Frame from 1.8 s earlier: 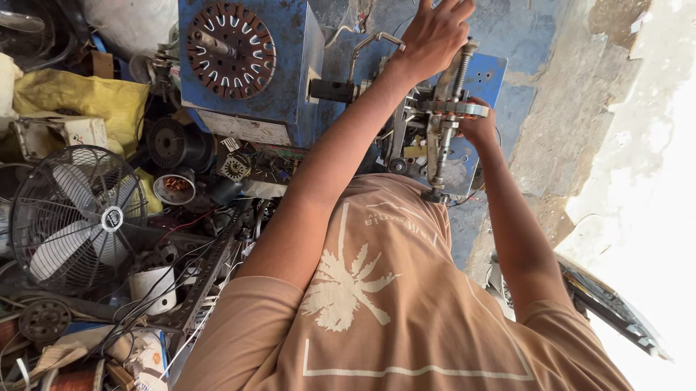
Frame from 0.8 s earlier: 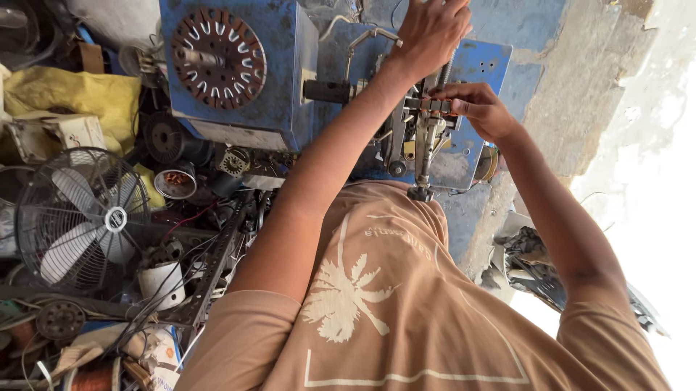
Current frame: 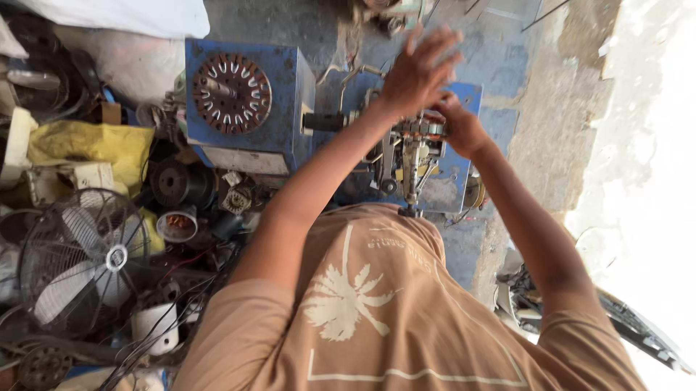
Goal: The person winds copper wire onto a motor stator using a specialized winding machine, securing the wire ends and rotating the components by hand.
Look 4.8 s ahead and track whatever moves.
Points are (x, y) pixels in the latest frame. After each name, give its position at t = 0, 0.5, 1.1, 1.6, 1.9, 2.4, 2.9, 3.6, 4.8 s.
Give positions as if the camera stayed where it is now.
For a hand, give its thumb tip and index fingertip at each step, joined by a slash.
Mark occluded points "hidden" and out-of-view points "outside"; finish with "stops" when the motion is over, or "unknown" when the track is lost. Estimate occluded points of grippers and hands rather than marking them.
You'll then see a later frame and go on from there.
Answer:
motor stator with copper windings on a spindle: (424, 128) (432, 126) (429, 125) (429, 123) (428, 123) (428, 122) (432, 123) (426, 124) (437, 117)
left hand: (456, 72)/(462, 55) (135, 117)/(133, 99) (158, 127)/(160, 135) (298, 189)/(300, 186) (321, 176)/(324, 176) (322, 179)/(325, 175) (168, 160)/(176, 147) (181, 121)/(191, 103) (174, 130)/(168, 111)
right hand: (442, 103)/(434, 98) (459, 82)/(444, 93) (450, 80)/(427, 94) (419, 104)/(424, 87) (418, 103)/(423, 88) (419, 103)/(426, 87) (424, 104)/(432, 86) (418, 106)/(420, 82) (434, 96)/(434, 86)

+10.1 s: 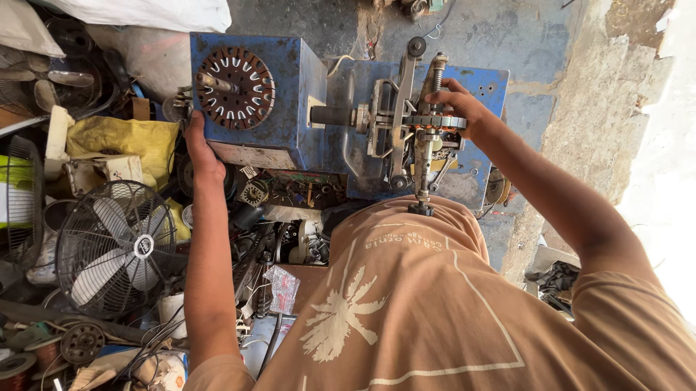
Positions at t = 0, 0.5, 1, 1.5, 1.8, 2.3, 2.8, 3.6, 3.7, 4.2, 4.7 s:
left hand: (195, 116)/(205, 107) (195, 117)/(205, 106) (196, 118)/(207, 105) (191, 113)/(193, 105) (183, 113)/(194, 97) (196, 115)/(205, 103) (198, 114)/(213, 108) (199, 116)/(213, 111) stops

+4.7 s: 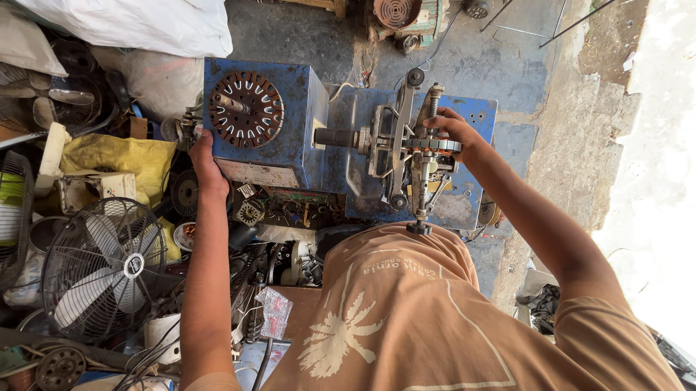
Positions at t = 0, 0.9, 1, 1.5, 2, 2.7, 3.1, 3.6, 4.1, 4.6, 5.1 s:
left hand: (205, 136)/(216, 132) (204, 136)/(216, 130) (204, 136)/(215, 128) (204, 137)/(216, 129) (205, 135)/(216, 128) (204, 141)/(216, 143) (207, 133)/(218, 138) (204, 129)/(217, 130) (198, 130)/(209, 128) (199, 130)/(212, 134) (304, 157)/(307, 144)
right hand: (428, 125)/(428, 112) (427, 125)/(428, 110) (427, 125)/(428, 110) (427, 126)/(428, 110) (426, 125)/(428, 110) (426, 128)/(428, 113) (424, 124)/(426, 112) (456, 110)/(466, 102) (394, 179)/(404, 184) (430, 172)/(429, 168) (408, 154)/(449, 126)

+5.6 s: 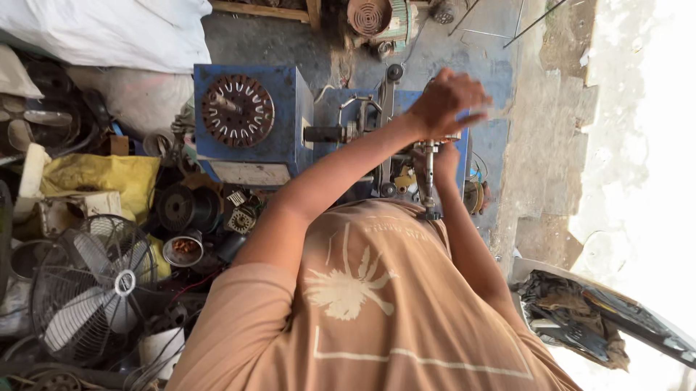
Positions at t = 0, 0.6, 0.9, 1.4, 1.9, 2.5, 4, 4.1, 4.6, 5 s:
left hand: (488, 119)/(488, 104) (429, 123)/(427, 125) (433, 123)/(423, 113) (427, 160)/(431, 158) (411, 143)/(407, 147) (423, 93)/(416, 104) (423, 81)/(421, 90) stops
right hand: (418, 150)/(436, 137) (460, 133)/(455, 130) (456, 121)/(438, 128) (446, 118)/(436, 128) (428, 159)/(433, 147) (457, 150)/(456, 148) (459, 127)/(445, 131) (454, 128)/(443, 133) (439, 140)/(443, 134) (441, 124)/(450, 125)

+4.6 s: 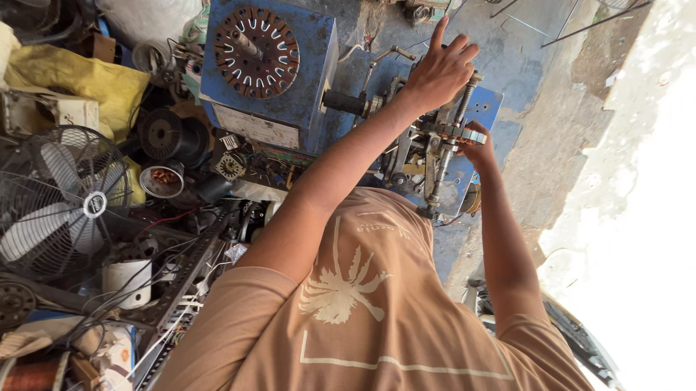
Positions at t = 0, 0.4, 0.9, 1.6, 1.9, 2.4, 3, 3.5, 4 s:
motor stator with copper windings on a spindle: (462, 134) (460, 133) (447, 129) (442, 128) (438, 130) (445, 132) (446, 134) (443, 132) (441, 134)
left hand: (465, 69)/(454, 75) (462, 72)/(451, 77) (463, 74)/(453, 79) (467, 78)/(458, 82) (473, 82)/(465, 79) (139, 92)/(117, 70) (157, 93)/(159, 95) (307, 179)/(308, 179) (326, 172)/(327, 173)
right hand: (453, 136)/(459, 131) (461, 122)/(470, 124) (455, 131)/(443, 118) (449, 133)/(441, 102) (444, 131)/(457, 91) (490, 95)/(465, 101) (480, 93)/(452, 99) (469, 94)/(445, 96) (455, 98)/(449, 102)

